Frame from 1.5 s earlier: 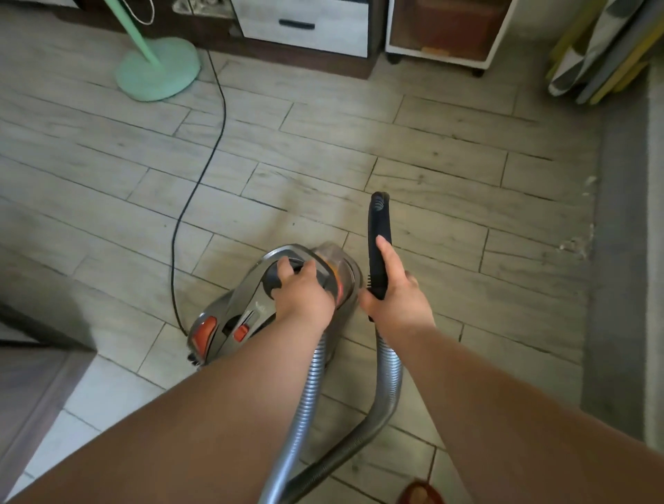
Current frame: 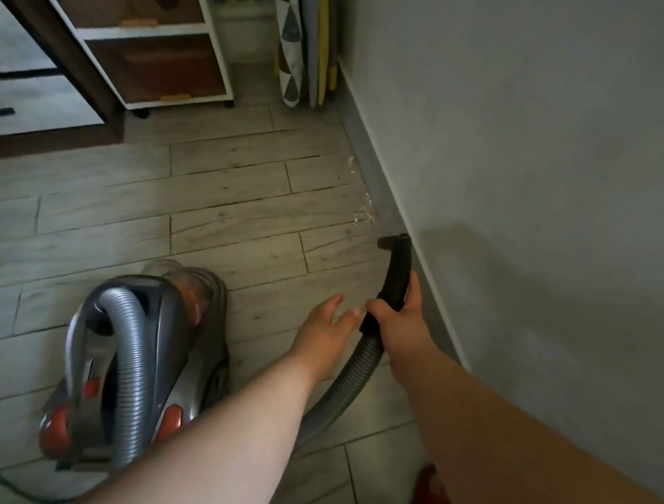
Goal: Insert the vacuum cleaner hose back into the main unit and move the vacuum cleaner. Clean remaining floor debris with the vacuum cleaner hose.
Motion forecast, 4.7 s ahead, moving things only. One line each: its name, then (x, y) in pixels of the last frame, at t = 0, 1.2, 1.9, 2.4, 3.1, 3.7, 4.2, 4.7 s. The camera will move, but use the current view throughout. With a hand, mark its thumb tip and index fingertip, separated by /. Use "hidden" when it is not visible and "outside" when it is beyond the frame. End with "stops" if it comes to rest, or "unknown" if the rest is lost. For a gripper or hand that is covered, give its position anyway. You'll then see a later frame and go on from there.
ribbed vacuum hose with black nozzle: (369, 338) (376, 337) (385, 314) (391, 312) (392, 331) (366, 335) (376, 332) (357, 329)
left hand: (361, 307)/(347, 289) (381, 355)/(377, 318) (390, 338)/(390, 303) (393, 338)/(384, 298) (389, 359)/(388, 315) (363, 366)/(362, 319) (373, 361)/(372, 315) (354, 360)/(352, 313)
right hand: (370, 306)/(404, 266) (383, 309)/(417, 294) (389, 286)/(413, 272) (392, 284)/(415, 266) (399, 302)/(419, 285) (370, 305)/(390, 286) (381, 301)/(402, 284) (360, 298)/(377, 281)

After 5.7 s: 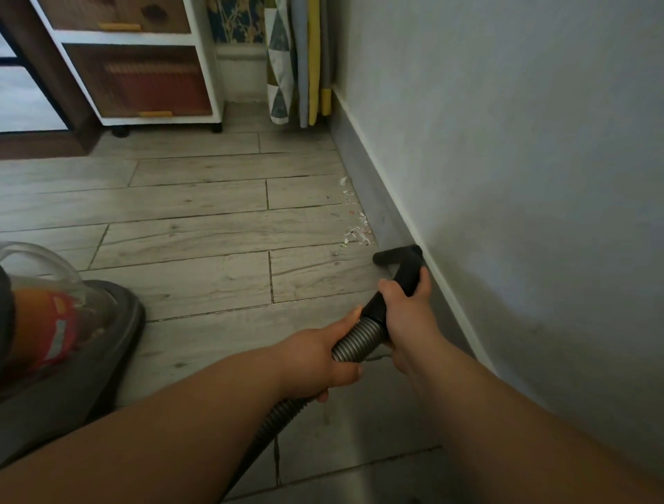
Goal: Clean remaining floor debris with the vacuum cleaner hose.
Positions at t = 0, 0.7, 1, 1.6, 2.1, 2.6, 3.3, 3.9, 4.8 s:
ribbed vacuum hose with black nozzle: (369, 327) (375, 303) (372, 301) (370, 313) (357, 318) (378, 317) (375, 298) (321, 305) (358, 324)
left hand: (365, 368)/(361, 297) (378, 339)/(366, 277) (377, 339)/(362, 275) (375, 353)/(358, 284) (361, 362)/(344, 291) (382, 358)/(368, 291) (378, 335)/(363, 274) (324, 346)/(307, 281) (358, 369)/(346, 298)
right hand: (381, 284)/(421, 265) (381, 261)/(411, 242) (373, 260)/(401, 239) (372, 269)/(401, 247) (355, 273)/(380, 252) (386, 274)/(417, 252) (378, 258)/(407, 236) (321, 261)/(349, 239) (363, 277)/(392, 254)

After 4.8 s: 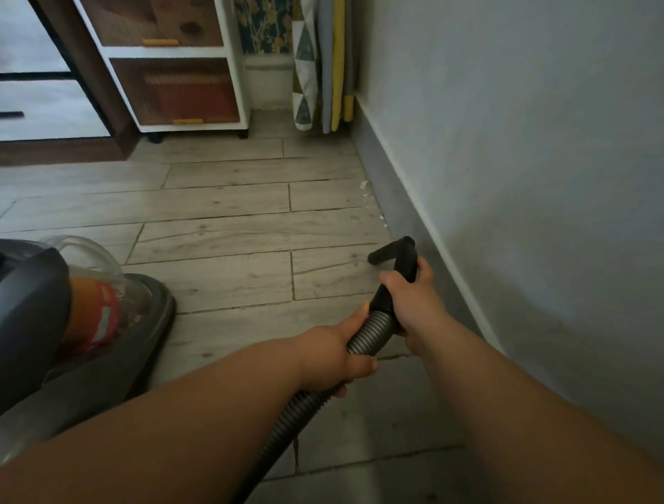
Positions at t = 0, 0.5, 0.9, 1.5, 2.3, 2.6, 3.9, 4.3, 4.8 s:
ribbed vacuum hose with black nozzle: (379, 320) (378, 372) (282, 378) (264, 365) (344, 324) (324, 348) (347, 262) (354, 230) (358, 199)
left hand: (379, 362)/(368, 294) (364, 423)/(368, 339) (260, 436)/(272, 342) (239, 419)/(259, 327) (315, 372)/(335, 277) (293, 393)/(322, 301) (336, 294)/(341, 226) (336, 260)/(343, 199) (348, 230)/(343, 170)
right hand: (384, 275)/(413, 254) (393, 321)/(440, 303) (300, 321)/(350, 302) (287, 304)/(330, 304) (375, 263)/(390, 276) (367, 290)/(390, 300) (371, 218)/(384, 227) (374, 185)/(388, 201) (375, 150)/(388, 166)

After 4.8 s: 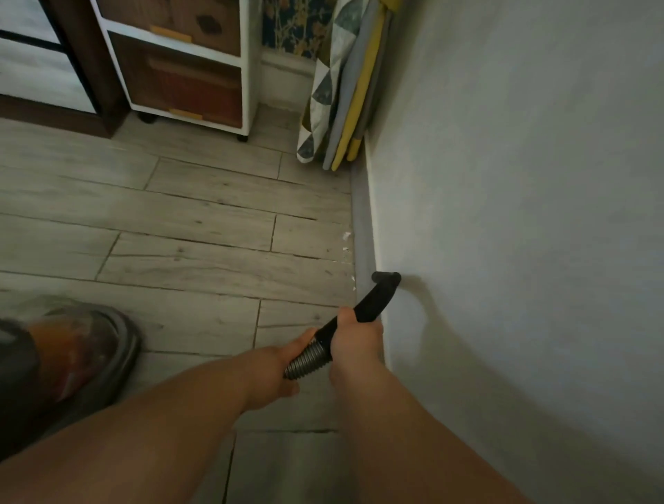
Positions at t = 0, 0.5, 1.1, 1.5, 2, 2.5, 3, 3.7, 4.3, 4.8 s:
ribbed vacuum hose with black nozzle: (317, 351) (308, 276) (329, 216) (346, 191) (348, 200) (344, 201) (351, 211) (352, 236) (351, 244) (344, 246)
left hand: (301, 385)/(313, 320) (293, 304)/(303, 254) (318, 237)/(326, 195) (338, 208)/(339, 174) (348, 214)/(338, 185) (345, 221)/(337, 188) (343, 238)/(346, 197) (342, 260)/(348, 219) (334, 267)/(351, 223) (327, 270)/(344, 225)
right hand: (344, 308)/(354, 313) (331, 242)/(341, 255) (347, 186)/(356, 199) (357, 163)/(367, 174) (352, 168)/(354, 184) (340, 183)/(357, 179) (345, 195)/(362, 177) (347, 216)/(368, 199) (353, 225)/(375, 213) (349, 223)/(373, 212)

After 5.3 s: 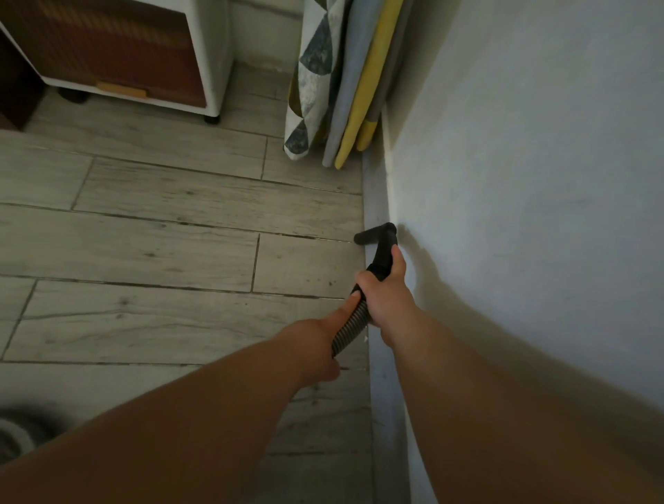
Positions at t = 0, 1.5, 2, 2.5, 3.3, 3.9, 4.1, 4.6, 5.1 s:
ribbed vacuum hose with black nozzle: (358, 315) (333, 422) (313, 432) (317, 424) outside outside outside (325, 447) (312, 441)
left hand: (335, 363)/(357, 284) outside/(330, 390) outside/(315, 395) (308, 502)/(303, 389) outside outside outside outside/(314, 419) (295, 502)/(304, 403)
right hand: (362, 276)/(396, 244) (331, 368)/(367, 325) (323, 372)/(365, 330) (327, 377)/(375, 337) (329, 482)/(385, 434) outside/(397, 492) (328, 502)/(390, 464) (340, 397)/(390, 365) (313, 380)/(363, 338)

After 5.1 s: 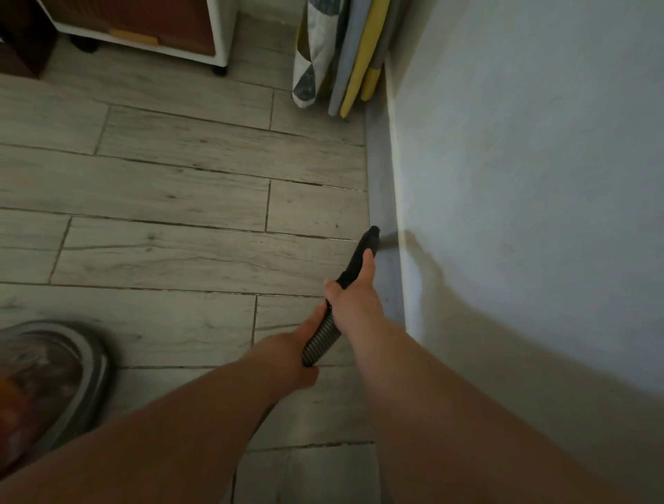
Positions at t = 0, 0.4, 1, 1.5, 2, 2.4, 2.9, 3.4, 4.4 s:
ribbed vacuum hose with black nozzle: (330, 325) (318, 275) (339, 177) (349, 154) (339, 178) (330, 241) (316, 398) outside outside
left hand: (318, 367)/(323, 295) (310, 319)/(310, 240) (338, 205)/(329, 143) (352, 174)/(339, 126) (335, 198)/(331, 151) (321, 268)/(320, 215) (298, 453)/(314, 366) outside outside
right hand: (330, 280)/(371, 250) (315, 225)/(368, 191) (330, 141)/(364, 111) (339, 127)/(356, 91) (330, 151)/(351, 115) (323, 206)/(350, 171) (313, 348)/(349, 297) outside/(346, 434) outside

